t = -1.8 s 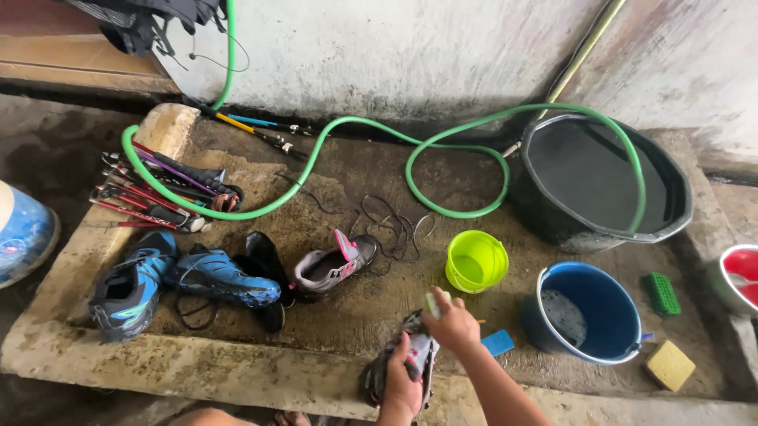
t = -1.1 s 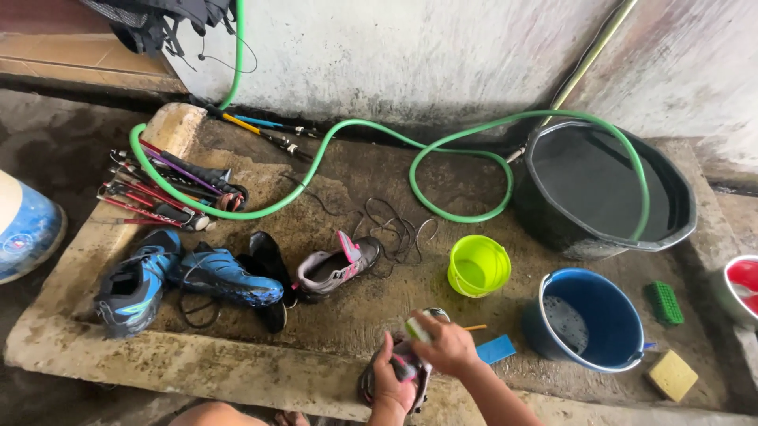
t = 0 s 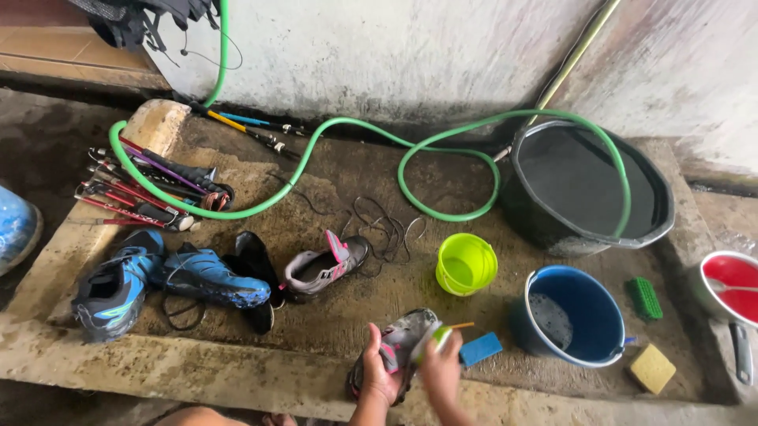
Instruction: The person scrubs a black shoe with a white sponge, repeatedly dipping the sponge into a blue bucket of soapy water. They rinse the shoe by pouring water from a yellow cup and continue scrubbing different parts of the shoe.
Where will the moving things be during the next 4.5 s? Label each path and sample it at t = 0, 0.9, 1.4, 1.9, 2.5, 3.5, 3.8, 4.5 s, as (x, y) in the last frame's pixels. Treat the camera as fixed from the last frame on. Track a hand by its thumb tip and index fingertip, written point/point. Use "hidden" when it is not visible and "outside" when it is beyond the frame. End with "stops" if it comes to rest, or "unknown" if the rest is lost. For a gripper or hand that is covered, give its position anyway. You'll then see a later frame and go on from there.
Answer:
grey and black shoe with pink tongue: (394, 351) (393, 349) (387, 354) (394, 361) (380, 362) (382, 363) (375, 353) (374, 366)
green and white scrubbing sponge: (434, 342) (469, 326) (438, 330) (548, 311) (472, 308) (446, 329) (405, 355) (401, 336)
left hand: (371, 322)/(410, 327) (440, 328)/(421, 336) (416, 327)/(421, 331) (422, 350)/(426, 354) (407, 331)/(409, 334) (391, 330)/(405, 333) (372, 318)/(405, 313) (364, 327)/(400, 327)
right hand: (433, 340)/(452, 328) (467, 324)/(481, 314) (429, 335)/(441, 304) (544, 320)/(569, 308) (475, 316)/(467, 292) (432, 331)/(447, 311) (406, 347)/(417, 328) (393, 338)/(413, 314)

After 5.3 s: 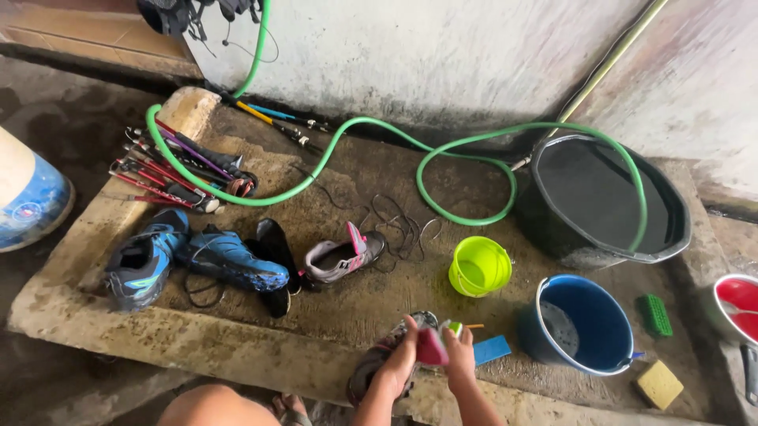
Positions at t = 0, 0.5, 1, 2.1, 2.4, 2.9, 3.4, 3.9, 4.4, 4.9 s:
grey and black shoe with pink tongue: (392, 359) (415, 337) (435, 344) (400, 337) (405, 334) (404, 325) (431, 315) (397, 348) (402, 354) (408, 361)
green and white scrubbing sponge: (451, 333) (437, 311) (445, 301) (415, 349) (434, 327) (458, 304) (484, 313) (437, 369) (424, 360) (437, 309)
left hand: (399, 316)/(433, 328) (385, 308)/(424, 311) (415, 318)/(436, 317) (402, 329)/(427, 344) (405, 328)/(426, 332) (398, 318)/(422, 315) (429, 326)/(437, 316) (408, 350)/(397, 341) (408, 360)/(404, 352) (416, 366)/(410, 369)
right hand: (444, 333)/(458, 325) (425, 315)/(441, 295) (435, 314)/(444, 292) (409, 352)/(422, 335) (429, 331)/(448, 308) (448, 317)/(453, 292) (485, 310)/(481, 309) (432, 363)/(431, 348) (417, 351)/(432, 339) (422, 305)/(439, 294)

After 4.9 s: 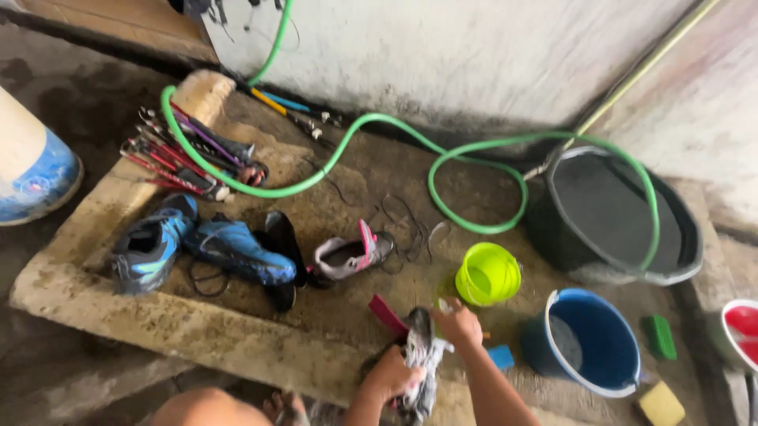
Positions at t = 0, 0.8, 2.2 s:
grey and black shoe with pink tongue: (415, 361) (411, 338) (431, 317)
green and white scrubbing sponge: (445, 310) (431, 359) (449, 338)
left hand: (423, 366)/(416, 369) (417, 327)/(435, 350) (411, 310)/(451, 310)
right hand: (431, 305)/(448, 296) (426, 372)/(430, 352) (451, 331)/(456, 309)

